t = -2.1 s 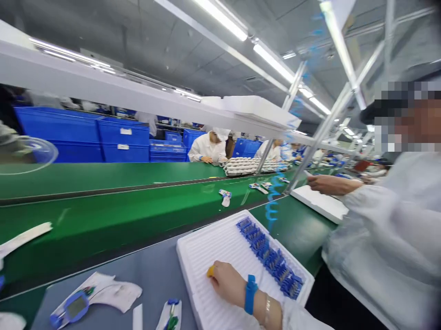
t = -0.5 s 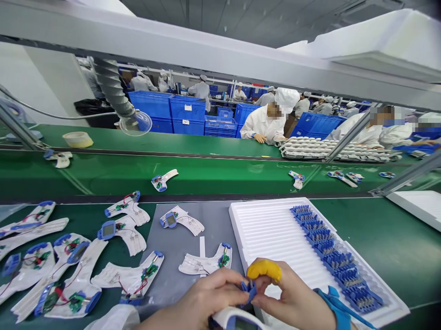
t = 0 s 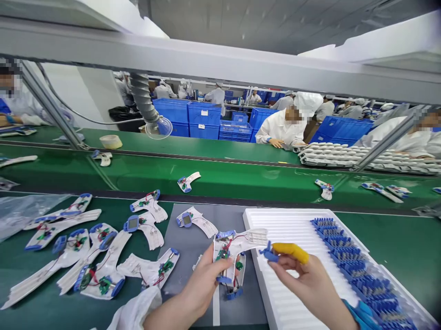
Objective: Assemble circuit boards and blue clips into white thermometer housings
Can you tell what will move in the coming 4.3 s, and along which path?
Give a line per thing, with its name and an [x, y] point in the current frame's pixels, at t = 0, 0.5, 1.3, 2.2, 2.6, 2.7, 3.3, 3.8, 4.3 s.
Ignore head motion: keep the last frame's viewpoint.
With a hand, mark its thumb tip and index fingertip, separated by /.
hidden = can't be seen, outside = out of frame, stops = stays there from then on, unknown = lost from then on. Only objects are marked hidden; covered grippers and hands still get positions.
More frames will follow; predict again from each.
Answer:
white thermometer housing with circuit board: [233, 249] [235, 254] [227, 245] [333, 190] stops
white thermometer housing with circuit board: [188, 181] [188, 181] [188, 181] [225, 175] [232, 189] [232, 204] [289, 260] [281, 274] [256, 248]
small blue plastic clip: [269, 254] [248, 265] [241, 254] hidden hidden hidden hidden hidden hidden
small blue plastic clip: hidden hidden hidden hidden hidden hidden [273, 260] [269, 261] [258, 239]
left hand: [232, 258]/[230, 244] [246, 261]/[240, 249] [238, 251]/[232, 243] [224, 179]/[220, 177] [224, 196]/[220, 190] [227, 211]/[223, 201] [277, 257]/[268, 230] [275, 258]/[262, 232] [260, 240]/[250, 223]
right hand: [272, 261]/[272, 252] [253, 271]/[245, 263] [256, 251]/[252, 237] [302, 206]/[303, 205] [306, 217]/[308, 215] [302, 215]/[302, 216] [269, 243]/[262, 237] [267, 246]/[260, 240] [261, 245]/[257, 231]

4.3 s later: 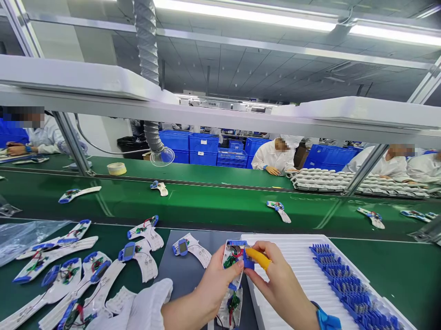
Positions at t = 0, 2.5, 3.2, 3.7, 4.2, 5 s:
white thermometer housing with circuit board: [236, 257] [278, 208] stops
white thermometer housing with circuit board: [159, 188] [205, 249] [213, 294] [220, 299] [223, 298] [225, 287]
left hand: [248, 260]/[241, 246] [201, 236]/[208, 233] [216, 307]/[232, 278] [232, 316]/[238, 283] [223, 285]/[241, 280] [241, 311]/[239, 279]
right hand: [251, 267]/[247, 253] [217, 252]/[217, 234] unknown

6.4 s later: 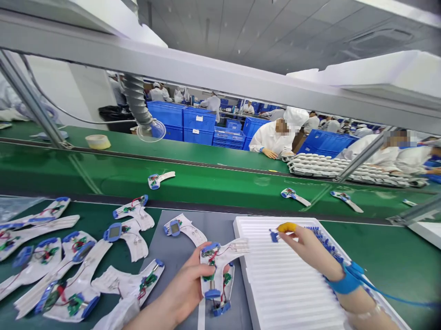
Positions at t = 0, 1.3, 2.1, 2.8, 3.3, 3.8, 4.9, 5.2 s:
white thermometer housing with circuit board: [218, 263] [216, 271] [209, 261] [245, 181] [271, 192] stops
white thermometer housing with circuit board: [160, 179] [160, 179] [160, 179] [204, 180] [200, 179] hidden [264, 294] [264, 297]
small blue plastic clip: [274, 236] [234, 268] [225, 265] hidden hidden hidden hidden hidden
left hand: [214, 268]/[208, 242] [226, 271]/[217, 241] [223, 261]/[213, 231] [207, 182]/[201, 178] [204, 179]/[197, 175] unknown
right hand: [280, 235]/[277, 237] [240, 274]/[238, 273] [249, 253]/[242, 235] [246, 190]/[247, 191] [304, 233]/[306, 232] unknown

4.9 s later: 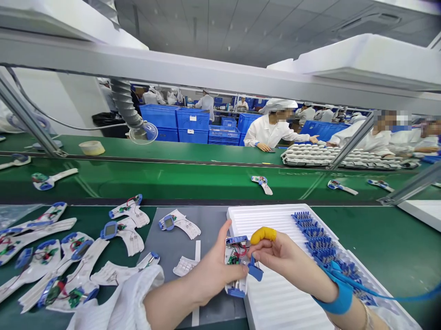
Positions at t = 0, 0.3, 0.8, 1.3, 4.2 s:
white thermometer housing with circuit board: [238, 261] [238, 264] [236, 259] [234, 261] [281, 174]
white thermometer housing with circuit board: [178, 223] [178, 223] [178, 223] [178, 223] [162, 266]
small blue plastic clip: [255, 270] [255, 270] [249, 261] [243, 257] hidden
left hand: [255, 270]/[230, 222] [254, 268]/[229, 221] [248, 256]/[224, 220] [250, 262]/[225, 225] [160, 258]/[190, 249]
right hand: [252, 254]/[252, 247] [254, 252]/[253, 249] [251, 270]/[246, 248] [248, 265]/[248, 261] [180, 261]/[177, 251]

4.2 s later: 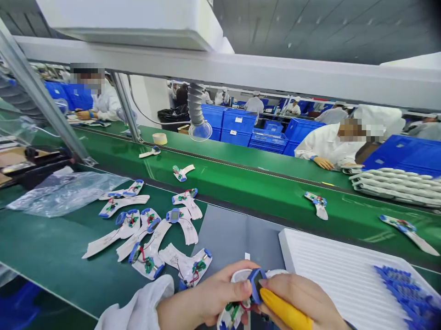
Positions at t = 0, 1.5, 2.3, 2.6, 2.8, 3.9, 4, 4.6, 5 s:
white thermometer housing with circuit board: [245, 291] [272, 304] [276, 295] [262, 277] [261, 276] [271, 269] [270, 268] [264, 265] [258, 259]
small blue plastic clip: hidden hidden hidden hidden hidden [287, 281] [286, 281] [274, 267] [264, 254]
left hand: [250, 286]/[263, 278] outside/[281, 295] [288, 324]/[281, 299] [268, 257]/[262, 256] [264, 252]/[259, 252] [289, 278]/[260, 237] [289, 280]/[259, 236] [277, 280]/[255, 240] [275, 264]/[250, 233]
right hand: [276, 302]/[266, 284] [299, 328]/[277, 313] [283, 314]/[280, 312] [374, 255]/[378, 255] [384, 265]/[389, 265] [289, 293]/[283, 269] [289, 289]/[281, 266] [285, 278]/[277, 270] [278, 269]/[271, 260]

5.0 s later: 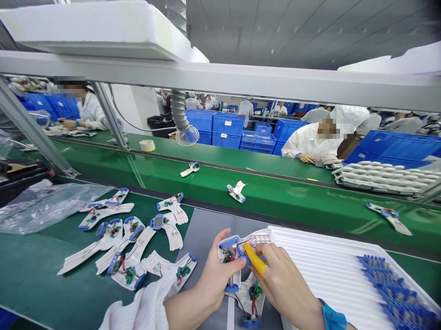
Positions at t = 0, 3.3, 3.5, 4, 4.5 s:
white thermometer housing with circuit board: [236, 255] hidden hidden hidden [311, 220]
white thermometer housing with circuit board: [236, 191] hidden hidden hidden outside

